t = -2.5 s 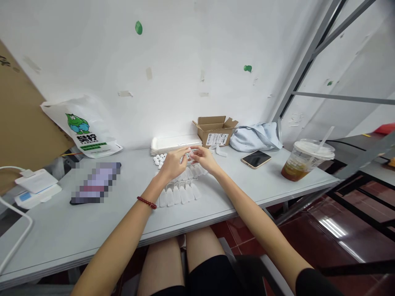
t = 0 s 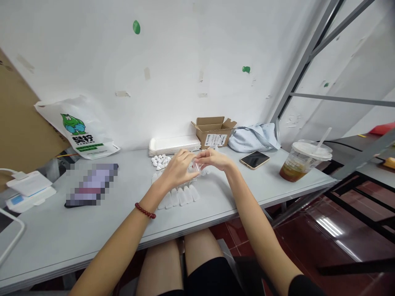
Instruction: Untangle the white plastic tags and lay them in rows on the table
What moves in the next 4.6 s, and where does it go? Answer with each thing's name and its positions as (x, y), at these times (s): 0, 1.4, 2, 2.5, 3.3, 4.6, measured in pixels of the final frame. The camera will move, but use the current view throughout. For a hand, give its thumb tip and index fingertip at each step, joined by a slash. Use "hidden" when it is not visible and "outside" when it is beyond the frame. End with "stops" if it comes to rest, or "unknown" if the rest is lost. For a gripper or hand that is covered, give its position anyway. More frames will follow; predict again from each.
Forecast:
small translucent white plastic bottle: (195, 164) (199, 189) stops
small translucent white plastic bottle: hidden hidden (208, 151) (207, 150) (208, 152) (186, 154)
left hand: (198, 170)/(199, 162) (194, 166)/(194, 174) (174, 158)/(180, 157) (172, 158)/(179, 156) (164, 157)/(174, 150) (181, 160)/(189, 151)
right hand: (195, 162)/(194, 163) (199, 182)/(204, 184) (216, 152)/(211, 147) (212, 155)/(206, 152) (211, 155)/(208, 155) (187, 156)/(184, 150)

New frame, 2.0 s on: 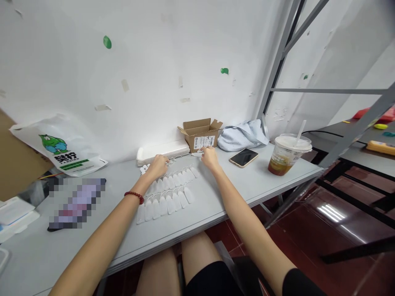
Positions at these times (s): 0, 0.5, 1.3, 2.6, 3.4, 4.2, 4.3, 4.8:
small translucent white plastic bottle: (197, 155) (195, 154) (196, 156) (172, 162) (172, 160) (191, 183) (194, 188) (192, 192)
left hand: (163, 165)/(170, 164) (160, 166)/(169, 162) (150, 167)/(161, 158) (167, 167)/(174, 158) (172, 166)/(173, 156) (192, 190)/(192, 181) (194, 195)/(193, 187) (195, 199)/(192, 191)
right hand: (204, 155)/(199, 150) (201, 159)/(195, 155) (200, 159)/(197, 158) (172, 163)/(170, 157) (172, 161)/(172, 156) (191, 172)/(195, 177) (193, 174)/(197, 180) (190, 183)/(196, 189)

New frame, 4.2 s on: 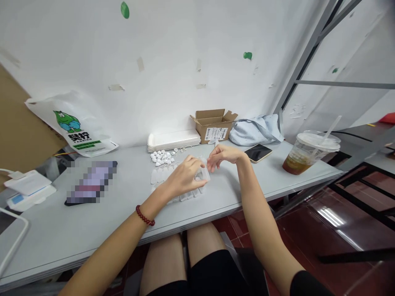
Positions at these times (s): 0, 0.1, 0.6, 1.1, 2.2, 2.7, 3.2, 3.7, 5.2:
small translucent white plastic bottle: (205, 173) (207, 178) (204, 181) stops
small translucent white plastic bottle: hidden hidden hidden (217, 145) (198, 146) (183, 153) stops
left hand: (206, 180)/(206, 171) (207, 185)/(207, 177) (207, 189)/(204, 181) (173, 154)/(177, 156) unknown
right hand: (206, 161)/(208, 167) (208, 164)/(211, 171) (204, 173)/(208, 179) (217, 145)/(214, 144) (197, 148)/(195, 142) (182, 156)/(182, 150) (183, 158)/(181, 150) (184, 158)/(182, 152) (183, 156)/(181, 148)

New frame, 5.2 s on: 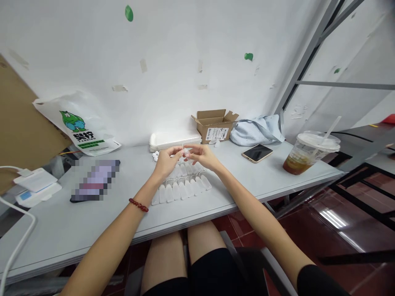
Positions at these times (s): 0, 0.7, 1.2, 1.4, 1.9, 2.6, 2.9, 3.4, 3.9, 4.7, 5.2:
small translucent white plastic bottle: (186, 152) (196, 160) (212, 177) stops
small translucent white plastic bottle: hidden hidden hidden hidden hidden (215, 142) (215, 143) (218, 140) (185, 151) stops
left hand: (185, 151)/(184, 149) (200, 166)/(200, 156) (216, 184)/(214, 176) (216, 184)/(214, 178) (192, 159)/(195, 161) (183, 152)/(189, 150) (183, 153)/(187, 154) (184, 154)/(191, 154) (177, 152)/(180, 152) (180, 150)/(178, 148) (183, 150)/(183, 150)
right hand: (185, 156)/(183, 148) (193, 159)/(196, 158) (213, 178)/(215, 180) (211, 179)/(214, 180) (206, 164)/(213, 167) (214, 143)/(215, 141) (214, 146)/(215, 144) (215, 140)/(215, 139) (186, 155)/(187, 150) (186, 157)/(183, 152) (186, 158)/(183, 154)

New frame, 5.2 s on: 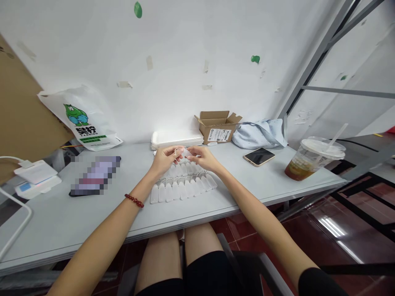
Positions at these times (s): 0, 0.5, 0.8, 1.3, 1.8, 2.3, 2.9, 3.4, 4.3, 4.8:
small translucent white plastic bottle: (186, 153) (186, 154) (186, 155) (188, 150) (214, 167) (216, 178) stops
small translucent white plastic bottle: hidden hidden hidden hidden hidden (214, 144) (214, 144) (213, 144) (204, 146) (188, 151)
left hand: (185, 150)/(185, 150) (186, 150)/(183, 159) (188, 149)/(185, 161) (191, 156)/(188, 145) (216, 173)/(216, 165) (219, 185)/(215, 178) (181, 151)/(185, 153) (182, 152)/(187, 152) (173, 150)/(172, 148) (184, 149)/(180, 150)
right hand: (188, 157)/(184, 154) (186, 157)/(184, 152) (184, 158)/(180, 149) (189, 152)/(188, 148) (213, 164)/(214, 166) (216, 160)/(220, 163) (218, 150)/(217, 148) (214, 148)/(212, 144) (206, 149)/(204, 145) (192, 154)/(190, 149)

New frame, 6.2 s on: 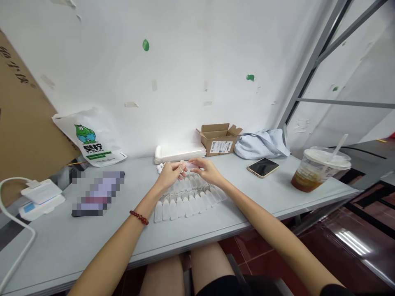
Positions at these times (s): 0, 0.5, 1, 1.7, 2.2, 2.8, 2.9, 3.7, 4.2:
left hand: (190, 163)/(188, 170) (190, 168)/(190, 173) (177, 170)/(179, 170) (187, 164)/(186, 164) (188, 167)/(185, 172) (188, 169)/(186, 171) (188, 168)/(187, 170) (190, 165)/(188, 171) (188, 164)/(186, 171)

